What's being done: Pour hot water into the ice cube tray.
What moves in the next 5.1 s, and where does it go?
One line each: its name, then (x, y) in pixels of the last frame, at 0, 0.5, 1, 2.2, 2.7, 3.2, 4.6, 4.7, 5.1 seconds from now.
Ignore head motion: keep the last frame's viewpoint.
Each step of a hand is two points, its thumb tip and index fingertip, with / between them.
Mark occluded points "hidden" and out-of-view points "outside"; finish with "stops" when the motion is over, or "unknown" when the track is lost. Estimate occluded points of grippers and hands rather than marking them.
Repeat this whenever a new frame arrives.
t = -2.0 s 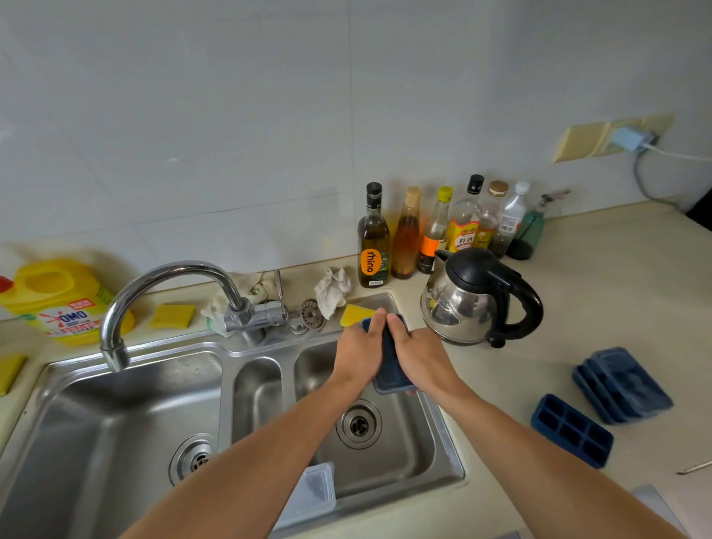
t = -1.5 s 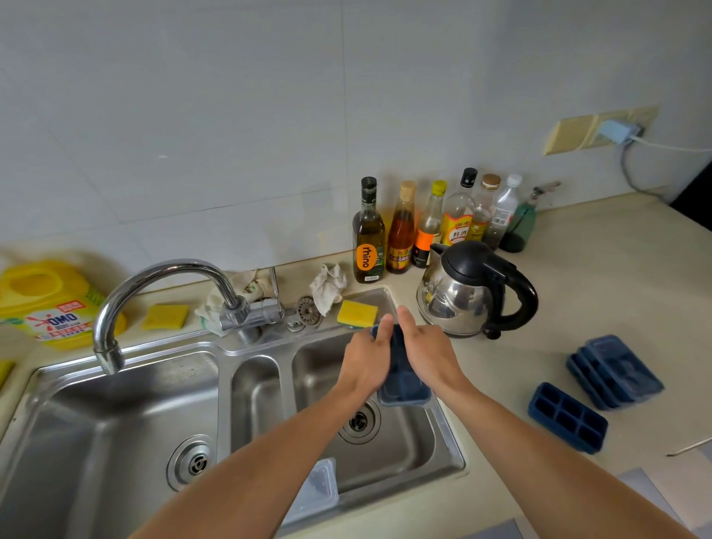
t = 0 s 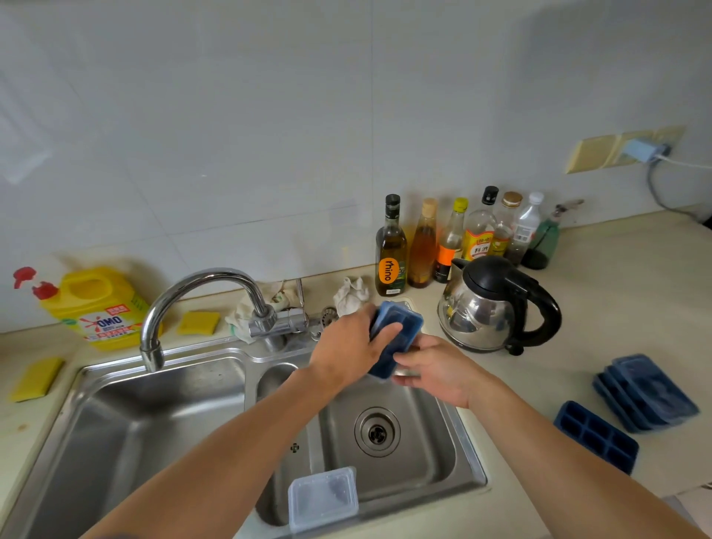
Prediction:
blue ice cube tray with clear lid: (390, 339) (381, 338) (418, 369) (682, 381) (661, 378) (670, 382) stops
blue six-cell ice cube tray: (597, 437) (597, 437) (597, 437) (597, 437) (597, 437) (597, 437) (611, 439) (610, 439) (617, 445)
left hand: (396, 321)/(377, 323) (379, 311)/(376, 329) (402, 335)/(408, 359) (673, 383)/(659, 371) (656, 385)/(633, 365) (637, 383)/(614, 371) (561, 429)/(562, 425) (565, 431)/(562, 422) (570, 435)/(568, 431)
right hand: (392, 359)/(384, 344) (388, 344)/(383, 341) (422, 362)/(420, 375) (709, 389)/outside (691, 388)/(691, 392) outside (625, 473)/(623, 434) (626, 472)/(623, 433) (628, 478)/(621, 437)

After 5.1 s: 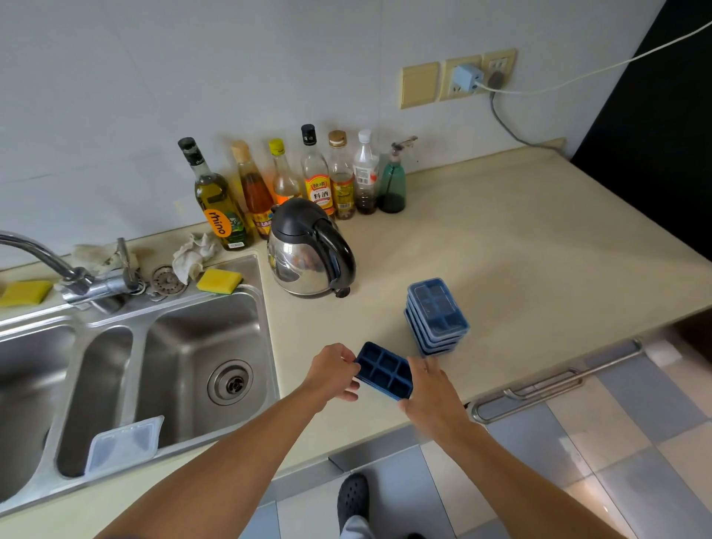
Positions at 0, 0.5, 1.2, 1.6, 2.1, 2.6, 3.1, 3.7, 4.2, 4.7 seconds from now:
blue six-cell ice cube tray: (385, 370) (378, 365) (211, 364) (228, 375) (224, 374) (220, 379) stops
steel kettle with black handle: (308, 249) (308, 249) (308, 249) (308, 249) (308, 249) (308, 249) (295, 255) (270, 320) (251, 361) (233, 376)
left hand: (353, 365)/(355, 362) (350, 360)/(351, 360) (184, 365)/(190, 367) (202, 379)/(210, 380) (194, 360)/(202, 366) (210, 336)/(215, 342) (202, 337)/(210, 341) (221, 342)/(232, 340) (180, 373)/(214, 382) (164, 386)/(196, 395)
right hand: (401, 398)/(405, 362) (391, 391)/(395, 361) (219, 363)/(216, 350) (242, 371)/(233, 375) (227, 338)/(233, 336) (316, 206)/(325, 217) (313, 232)/(307, 272) (279, 286)/(286, 331) (210, 310)/(230, 352) (165, 313)/(184, 352)

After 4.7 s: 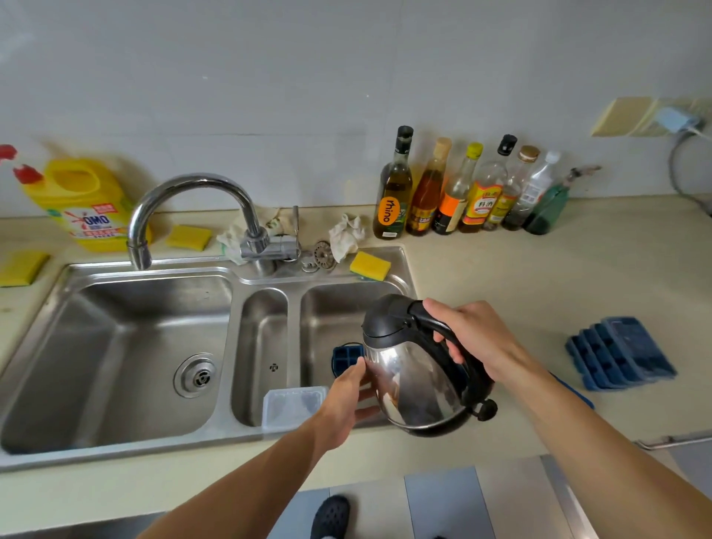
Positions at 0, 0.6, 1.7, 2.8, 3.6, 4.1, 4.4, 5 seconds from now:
steel kettle with black handle: (417, 366) (410, 372) (409, 371) (426, 372) (442, 372) (449, 372) (448, 374) (446, 368)
left hand: (360, 362)/(383, 376) (351, 368)/(373, 382) (351, 370)/(373, 381) (364, 370)/(384, 383) (382, 368)/(399, 384) (389, 366)/(403, 383) (389, 367)/(404, 383) (384, 361)/(400, 376)
right hand: (425, 299)/(435, 340) (403, 296)/(414, 337) (398, 294)/(409, 334) (416, 290)/(425, 332) (436, 288)/(444, 330) (443, 285)/(451, 328) (443, 287)/(452, 330) (440, 283)/(449, 324)

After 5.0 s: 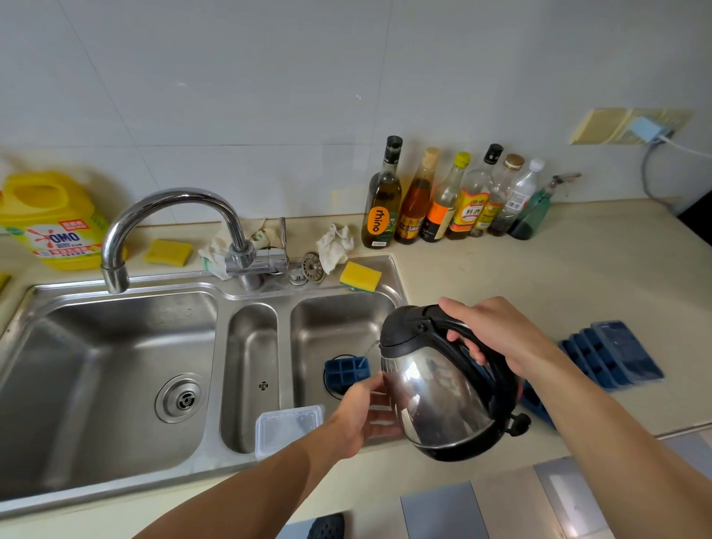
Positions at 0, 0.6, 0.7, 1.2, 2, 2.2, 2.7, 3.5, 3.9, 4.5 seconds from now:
steel kettle with black handle: (445, 382) (434, 377) (432, 377) (426, 380) (419, 381) (418, 379) (426, 360) (477, 299) (477, 286) (485, 286)
left hand: (382, 378)/(400, 393) (372, 376)/(390, 391) (370, 377)/(388, 391) (362, 381)/(382, 395) (356, 384)/(377, 398) (355, 383)/(376, 396) (364, 362)/(380, 367) (465, 340)/(459, 315) (466, 322)/(467, 305) (295, 373)/(301, 376)
right hand: (440, 299)/(450, 340) (427, 294)/(437, 335) (425, 294)/(434, 335) (413, 297)/(426, 338) (405, 299)/(418, 339) (404, 299)/(418, 337) (440, 286)/(447, 333) (536, 276)/(525, 311) (529, 281)/(525, 297) (367, 363)/(368, 354)

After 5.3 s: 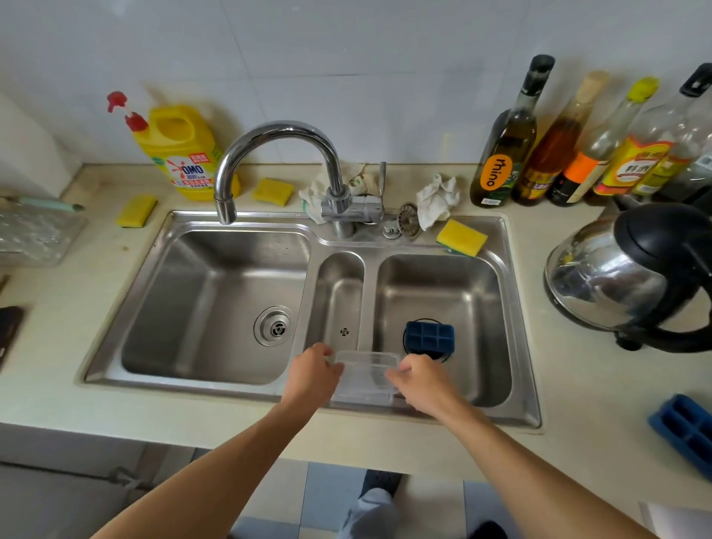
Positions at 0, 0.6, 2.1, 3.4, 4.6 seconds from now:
blue six-cell ice cube tray: (429, 338) (429, 338) (436, 325) (501, 288) (476, 271)
clear plastic tray lid: (364, 376) (432, 330) (435, 324) (499, 281) (476, 267)
left hand: (337, 362)/(332, 358) (407, 315)/(411, 325) (407, 311)/(411, 319) (495, 246)/(479, 276) (462, 225)/(459, 260)
right hand: (388, 370)/(398, 381) (456, 331)/(460, 329) (461, 330)/(457, 337) (535, 248)/(534, 290) (509, 237)/(489, 289)

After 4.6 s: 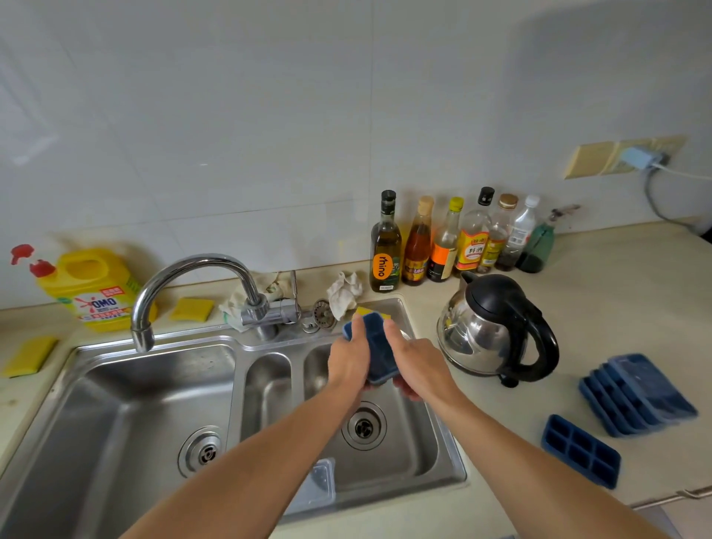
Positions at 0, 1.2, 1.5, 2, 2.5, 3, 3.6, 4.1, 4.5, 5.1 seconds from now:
blue six-cell ice cube tray: (376, 349) (424, 359) (519, 361) (678, 376) (655, 379) (660, 379) stops
blue six-cell ice cube tray: (581, 451) (581, 451) (581, 451) (581, 451) (581, 451) (581, 451) (575, 447) (413, 409) (368, 417) (364, 421)
clear plastic tray lid: (376, 346) (424, 356) (519, 357) (677, 372) (654, 375) (659, 375) stops
left hand: (356, 315)/(363, 343) (407, 322)/(408, 343) (497, 325)/(498, 343) (672, 366)/(655, 375) (652, 380)/(646, 384) (654, 379)/(636, 381) (549, 432)/(529, 418) (383, 404)/(391, 405) (347, 418)/(353, 417) (346, 422)/(345, 424)
right hand: (389, 319)/(388, 362) (435, 327)/(433, 360) (540, 352)/(543, 394) (702, 368)/(692, 402) (672, 376)/(679, 393) (693, 381)/(694, 400) (608, 457)/(618, 480) (436, 408)/(434, 408) (390, 415)/(385, 418) (387, 413)/(382, 408)

